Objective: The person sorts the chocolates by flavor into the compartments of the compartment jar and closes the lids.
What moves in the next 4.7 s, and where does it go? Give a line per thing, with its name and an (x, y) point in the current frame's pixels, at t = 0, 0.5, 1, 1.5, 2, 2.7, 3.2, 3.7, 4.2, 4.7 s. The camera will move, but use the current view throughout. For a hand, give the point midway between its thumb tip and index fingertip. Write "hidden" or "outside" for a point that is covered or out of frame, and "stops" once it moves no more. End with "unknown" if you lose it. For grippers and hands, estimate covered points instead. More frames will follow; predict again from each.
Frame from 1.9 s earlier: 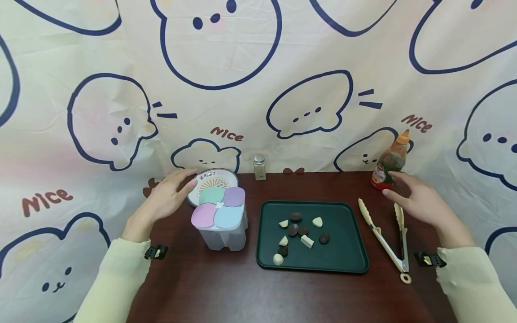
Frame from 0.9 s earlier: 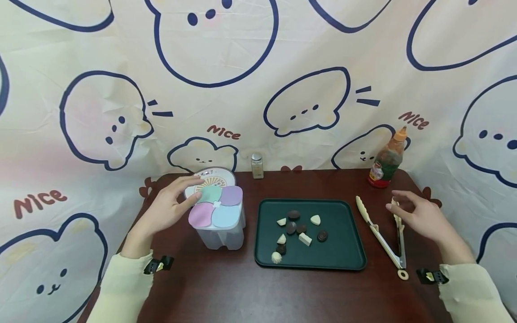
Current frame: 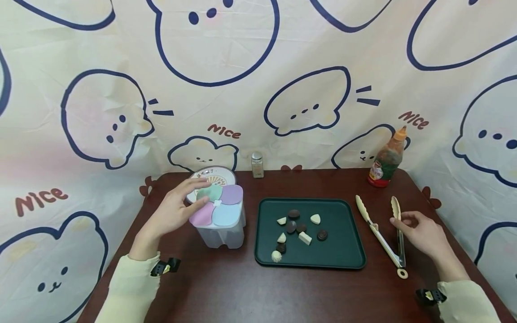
cream-tipped metal tongs: (386, 231) (386, 231) (386, 231) (387, 230) (389, 230) (394, 223) (394, 221) (389, 215) (381, 210) (373, 212)
left hand: (204, 193) (215, 201) (219, 206) (219, 209) (221, 212) stops
right hand: (392, 218) (397, 222) (391, 228) (389, 232) (391, 235) (398, 228) (395, 226) (387, 219) (378, 215) (372, 217)

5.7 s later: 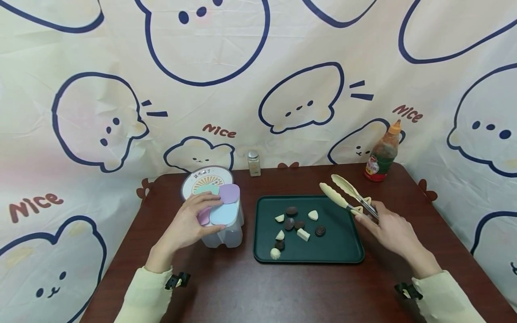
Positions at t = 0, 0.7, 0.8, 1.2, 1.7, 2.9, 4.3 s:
cream-tipped metal tongs: (361, 205) (357, 206) (357, 205) (357, 206) (355, 205) (338, 220) (321, 241)
light blue jar lid: (225, 214) (225, 214) (225, 214) (225, 214) (221, 210) (220, 200) (220, 199)
left hand: (218, 216) (220, 216) (220, 217) (221, 216) (219, 212) (208, 201) (207, 198)
right hand: (359, 210) (355, 209) (354, 209) (355, 210) (353, 210) (338, 224) (323, 242)

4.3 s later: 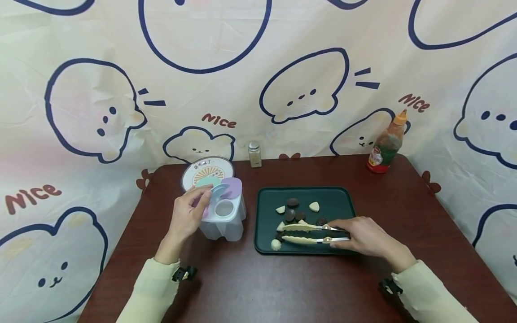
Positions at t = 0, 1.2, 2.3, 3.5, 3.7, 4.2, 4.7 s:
cream-tipped metal tongs: (322, 234) (319, 233) (307, 212) (270, 207) (268, 208) (267, 208) (278, 206)
ridged dark chocolate: (279, 236) (281, 230) (268, 203) (229, 199) (227, 201) hidden hidden
right hand: (323, 235) (322, 233) (311, 217) (277, 212) (273, 212) (272, 212) (282, 212)

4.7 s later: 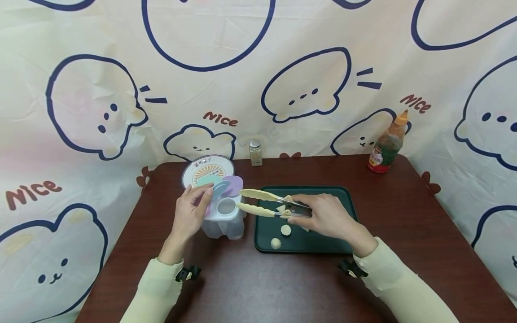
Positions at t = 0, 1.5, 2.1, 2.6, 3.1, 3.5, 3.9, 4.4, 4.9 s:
cream-tipped metal tongs: (279, 205) (312, 203) (321, 205) (322, 206) (323, 206) (323, 205) (322, 206) (317, 204) (307, 203)
oval dark chocolate: (293, 201) (293, 201) (293, 201) (293, 201) (293, 201) (296, 198) (295, 197) (285, 193) (271, 192)
right hand: (284, 211) (316, 208) (324, 209) (325, 210) (326, 209) (326, 209) (326, 209) (320, 208) (310, 207)

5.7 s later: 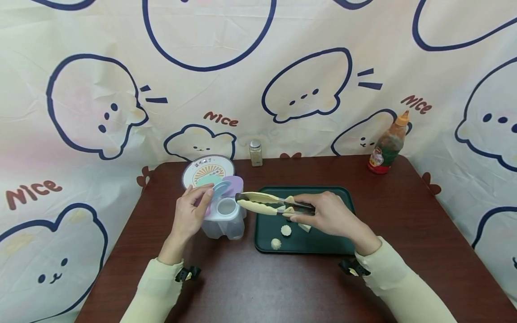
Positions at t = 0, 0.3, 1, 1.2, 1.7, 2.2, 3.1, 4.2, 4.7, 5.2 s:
cream-tipped metal tongs: (280, 205) (272, 205) (271, 205) (277, 202) (295, 204) (309, 208) (319, 217) (318, 214) (316, 212) (314, 212)
right hand: (286, 210) (277, 211) (276, 210) (282, 207) (299, 208) (313, 212) (324, 220) (324, 216) (321, 215) (319, 216)

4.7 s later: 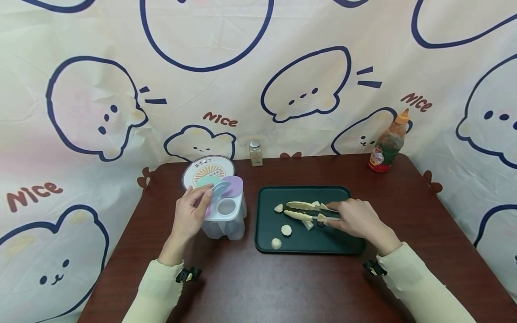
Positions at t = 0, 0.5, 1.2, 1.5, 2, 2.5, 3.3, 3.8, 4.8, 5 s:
cream-tipped metal tongs: (316, 212) (314, 212) (312, 213) (311, 211) (305, 209) (294, 206) (270, 203) (264, 205) (273, 203) (280, 205)
round dark chocolate: (289, 208) (288, 209) (285, 209) (283, 207) (273, 204) (260, 201) (234, 199) (228, 202) hidden hidden
right hand: (321, 215) (319, 216) (316, 215) (317, 214) (310, 213) (300, 210) (277, 207) (269, 208) (278, 208) (286, 209)

